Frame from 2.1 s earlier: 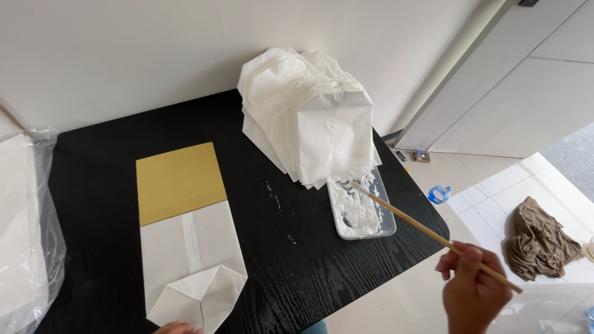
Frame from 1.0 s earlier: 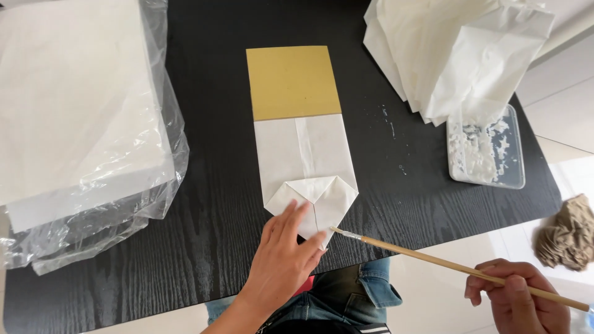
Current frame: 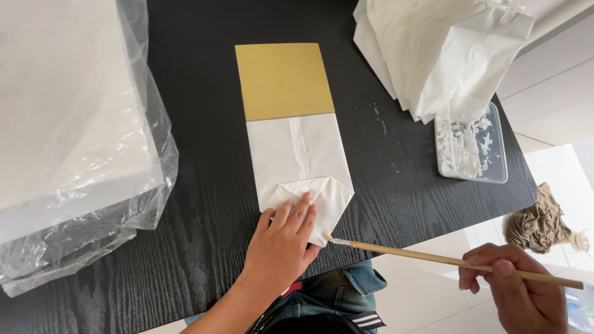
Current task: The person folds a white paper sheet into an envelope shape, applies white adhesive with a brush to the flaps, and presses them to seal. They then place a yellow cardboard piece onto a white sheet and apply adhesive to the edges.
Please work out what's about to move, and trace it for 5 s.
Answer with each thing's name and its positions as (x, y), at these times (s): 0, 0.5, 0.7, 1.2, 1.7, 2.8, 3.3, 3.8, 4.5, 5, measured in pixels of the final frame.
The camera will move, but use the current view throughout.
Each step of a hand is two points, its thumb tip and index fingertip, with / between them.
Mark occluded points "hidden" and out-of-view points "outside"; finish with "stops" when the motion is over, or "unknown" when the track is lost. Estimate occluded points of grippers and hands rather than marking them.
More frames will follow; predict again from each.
wooden glue brush: (453, 261) (460, 259) (456, 266) (459, 262) (463, 262) (447, 259) (445, 255) (454, 249) (452, 251) (454, 264)
right hand: (501, 261)/(472, 265) (510, 262)/(479, 263) (512, 267)/(481, 269) (507, 265)/(475, 266) (530, 262)/(498, 265) (497, 258)/(467, 265) (493, 253)/(463, 257) (510, 251)/(479, 253) (499, 256)/(474, 259) (527, 267)/(493, 268)

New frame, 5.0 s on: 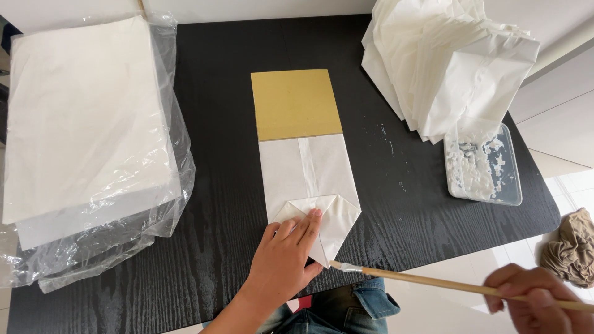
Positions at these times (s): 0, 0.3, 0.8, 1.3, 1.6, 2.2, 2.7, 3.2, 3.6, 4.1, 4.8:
wooden glue brush: (462, 287) (453, 259) (453, 268) (444, 266) (451, 264) (453, 264) (444, 242) (416, 225) (402, 222) (405, 221) (430, 219)
left hand: (321, 263)/(318, 213) (318, 259)/(310, 203) stops
right hand: (539, 292)/(504, 292) (513, 255)/(479, 261) (525, 256)/(488, 265) (498, 249)/(464, 262) (518, 251)/(487, 264) (525, 252)/(496, 265) (485, 219)/(461, 237) (451, 200)/(429, 217) (439, 200)/(417, 214) (439, 198)/(418, 213) (476, 195)/(451, 212)

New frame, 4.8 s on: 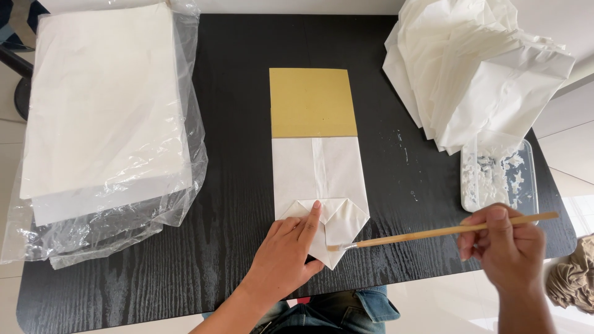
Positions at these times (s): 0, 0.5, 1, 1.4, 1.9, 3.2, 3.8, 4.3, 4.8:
wooden glue brush: (442, 231) (439, 231) (450, 231) (414, 229) (462, 238) (427, 236) (454, 239) (443, 265) (443, 276)
right hand: (493, 211)/(465, 226) (496, 213)/(467, 226) (497, 212)/(468, 225) (460, 213)/(434, 224) (515, 225)/(484, 236) (477, 215)/(452, 230) (517, 223)/(485, 237) (507, 252)/(472, 267) (510, 265)/(477, 279)

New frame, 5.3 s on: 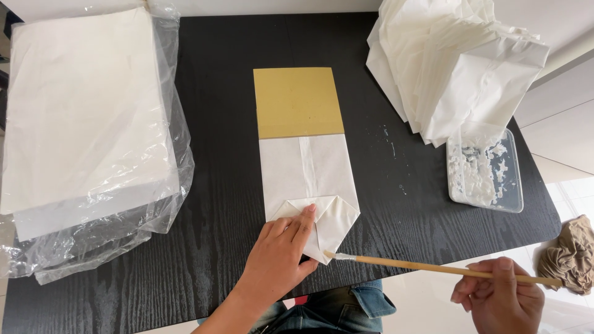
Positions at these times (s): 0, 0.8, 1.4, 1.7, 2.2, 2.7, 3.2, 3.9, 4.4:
wooden glue brush: (444, 269) (438, 257) (429, 250) (440, 260) (459, 259) (451, 280) (532, 221) (502, 212) (500, 207)
left hand: (316, 259)/(313, 207) (317, 260)/(313, 208) (315, 261)/(312, 208) (315, 261)/(312, 207) (316, 259)/(312, 206) (316, 257)/(313, 204) (320, 243)/(311, 199) (317, 226)/(314, 172) (318, 215)/(326, 172)
right hand: (507, 258)/(474, 270) (496, 243)/(464, 259) (489, 232)/(460, 249) (498, 239)/(466, 257) (515, 242)/(489, 260) (514, 264)/(482, 277) (554, 246)/(537, 235) (472, 235)/(502, 231) (404, 262)/(439, 258)

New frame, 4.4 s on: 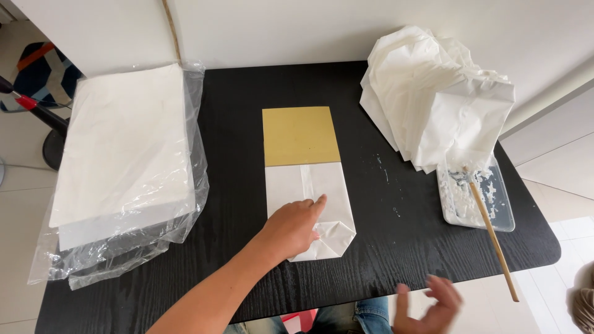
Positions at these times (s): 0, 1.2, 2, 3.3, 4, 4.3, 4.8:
folded white paper envelope: (309, 206) (290, 253) (287, 246) (309, 293) (294, 254) (300, 228) (346, 199)
yellow cardboard template: (301, 136) (300, 171) (296, 173) (289, 219) (298, 191) (320, 169) (365, 172)
left hand: (317, 237)/(325, 197) (322, 283)/(281, 248) (330, 288)/(277, 240) (330, 251)/(270, 216) (279, 235)/(237, 222) (319, 236)/(286, 261) (354, 246)/(337, 269)
right hand: (401, 283)/(433, 278) (305, 315)/(312, 282) (302, 139)/(317, 137) (283, 173)/(296, 164) (309, 110)/(333, 137) (345, 76)/(360, 111) (368, 81)/(355, 114)

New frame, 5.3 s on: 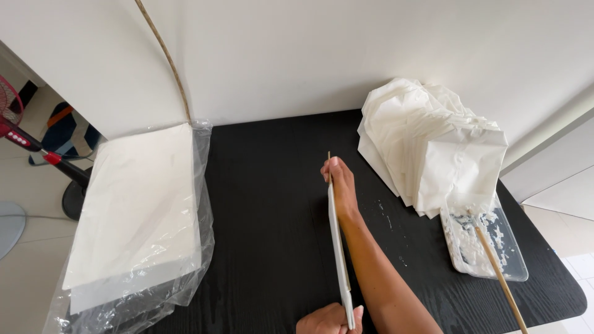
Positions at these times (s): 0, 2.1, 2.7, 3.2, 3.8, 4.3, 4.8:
folded white paper envelope: (340, 255) (303, 325) (491, 266) (504, 144) (469, 163) (467, 171) (467, 170)
yellow cardboard template: (330, 181) (307, 222) (307, 222) (307, 222) (307, 222) (307, 222) (310, 246)
right hand: (335, 156)/(330, 179) (301, 318)/(295, 305) (508, 279)/(494, 266) (514, 161)/(514, 155) (485, 189)/(485, 184) (493, 191)/(497, 182) unknown

